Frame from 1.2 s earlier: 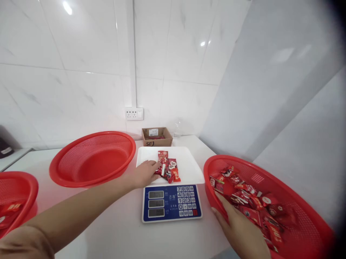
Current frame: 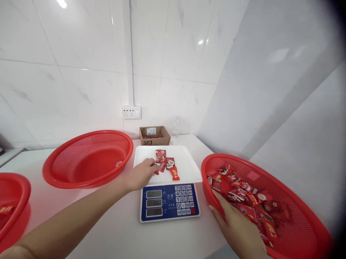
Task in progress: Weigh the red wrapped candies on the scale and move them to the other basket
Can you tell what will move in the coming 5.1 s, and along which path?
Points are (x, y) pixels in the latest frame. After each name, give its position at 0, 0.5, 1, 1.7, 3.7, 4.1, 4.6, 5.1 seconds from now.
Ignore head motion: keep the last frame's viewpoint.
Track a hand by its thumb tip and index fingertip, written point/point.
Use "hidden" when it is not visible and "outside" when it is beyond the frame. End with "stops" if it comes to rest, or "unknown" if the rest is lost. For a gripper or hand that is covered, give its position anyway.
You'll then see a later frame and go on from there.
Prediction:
dark red wrapped candy: (157, 171) (102, 172) (102, 172) (102, 172) hidden hidden hidden hidden
left hand: (153, 171)/(160, 170) (155, 168)/(157, 157) (152, 156)/(153, 157) (175, 178)/(176, 164) (156, 179)/(156, 167) (148, 174)/(149, 163) (147, 177)/(149, 166) (146, 175)/(147, 165)
right hand: (215, 205)/(214, 193) (214, 204)/(213, 192) (216, 205)/(213, 192) (215, 204)/(213, 192) (240, 205)/(231, 194) (235, 184)/(229, 179) unknown

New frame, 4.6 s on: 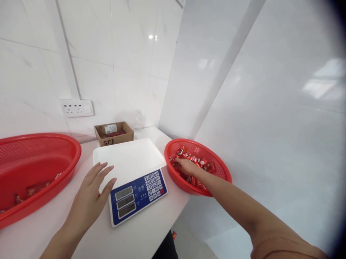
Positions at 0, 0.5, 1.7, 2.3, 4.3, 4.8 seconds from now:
bright red wrapped candy: hidden (187, 139) (136, 143) (124, 156) stops
maroon and white wrapped candy: hidden hidden (137, 160) (136, 163) (141, 166) (141, 166)
left hand: (113, 180)/(113, 168) (111, 179)/(111, 168) (105, 178)/(107, 167) (106, 178)/(107, 168) (111, 181)/(112, 170) (111, 181)/(112, 170)

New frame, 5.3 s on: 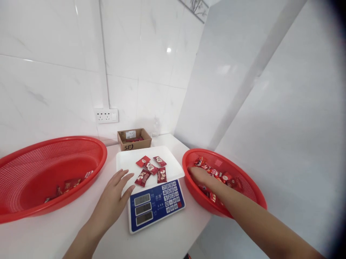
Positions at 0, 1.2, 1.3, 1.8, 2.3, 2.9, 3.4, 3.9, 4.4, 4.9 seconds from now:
red KitKat candy: hidden (143, 190) (147, 185) (160, 164) (157, 164) stops
left hand: (133, 185)/(134, 175) (142, 192)/(147, 185) (141, 190)/(145, 179) (138, 187)/(141, 177) (139, 189)/(142, 181) (152, 185)/(155, 179) (154, 175)/(156, 167) (154, 172)/(153, 162) (161, 105)/(164, 104) (165, 154)/(164, 150)
right hand: (188, 170)/(189, 168) (149, 188)/(146, 187) (153, 181)/(151, 181) (159, 165)/(158, 160) (162, 178)/(159, 172) (162, 184)/(158, 174) (165, 182)/(160, 175) (166, 181)/(161, 175) (121, 208)/(96, 228) (144, 209)/(132, 205)

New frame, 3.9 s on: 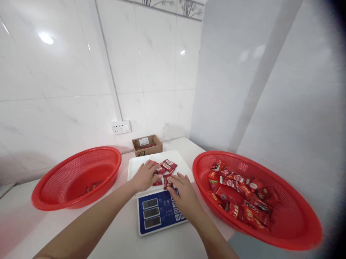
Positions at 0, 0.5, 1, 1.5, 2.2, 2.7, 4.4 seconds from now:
maroon wrapped candy: (157, 181) (157, 181) (157, 181) (154, 181) (154, 176) hidden (148, 180)
bright red wrapped candy: (149, 165) (149, 165) (149, 165) (149, 165) (149, 165) (149, 165) (148, 256)
red candy with white label: (171, 164) (171, 164) (171, 164) (171, 164) (162, 164) stops
left hand: (161, 176)/(161, 166) (145, 115)/(154, 113) (168, 159)/(168, 155) (157, 175)/(158, 168) (159, 180)/(157, 165) unknown
right hand: (170, 186)/(166, 179) (124, 207)/(105, 221) (141, 210)/(136, 206) (163, 179)/(158, 177) (160, 175)/(157, 166) (161, 178)/(158, 170) outside/(174, 240)

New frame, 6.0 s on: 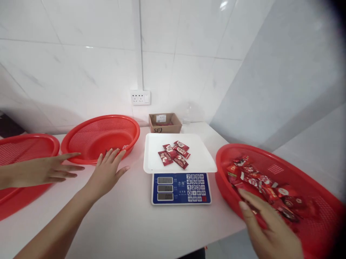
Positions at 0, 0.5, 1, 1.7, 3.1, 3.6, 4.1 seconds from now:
red plastic basket: (23, 164) (23, 164) (40, 169) (106, 145) stops
maroon wrapped candy: (165, 158) (165, 158) (165, 158) (167, 159) hidden (127, 153) (129, 152)
maroon and white wrapped candy: (181, 162) (181, 162) (181, 162) (179, 158) (185, 151) (161, 139) (111, 148)
right hand: (243, 204)/(242, 191) (195, 216)/(190, 210) (186, 210)/(180, 205) (178, 161)/(177, 157) (188, 158)/(184, 149) (163, 146)/(159, 138) (154, 139)/(153, 130)

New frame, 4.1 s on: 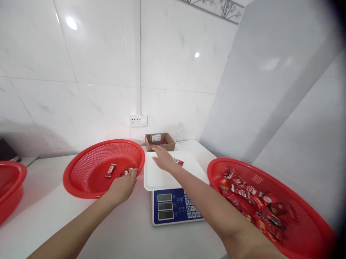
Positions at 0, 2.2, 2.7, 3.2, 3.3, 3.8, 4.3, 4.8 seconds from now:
red wrapped candy: hidden hidden hidden hidden hidden (236, 177) (165, 162) (165, 162)
small red and yellow candy: hidden hidden hidden hidden hidden hidden (185, 161) (176, 167)
left hand: (133, 178)/(135, 171) (167, 195)/(170, 181) (165, 196)/(168, 182) (167, 197)/(170, 183) (167, 197)/(170, 184) (165, 197)/(168, 184) (166, 200)/(171, 187) (164, 189)/(166, 176)
right hand: (153, 158)/(152, 149) (249, 229)/(227, 200) (238, 202)/(232, 191) unknown

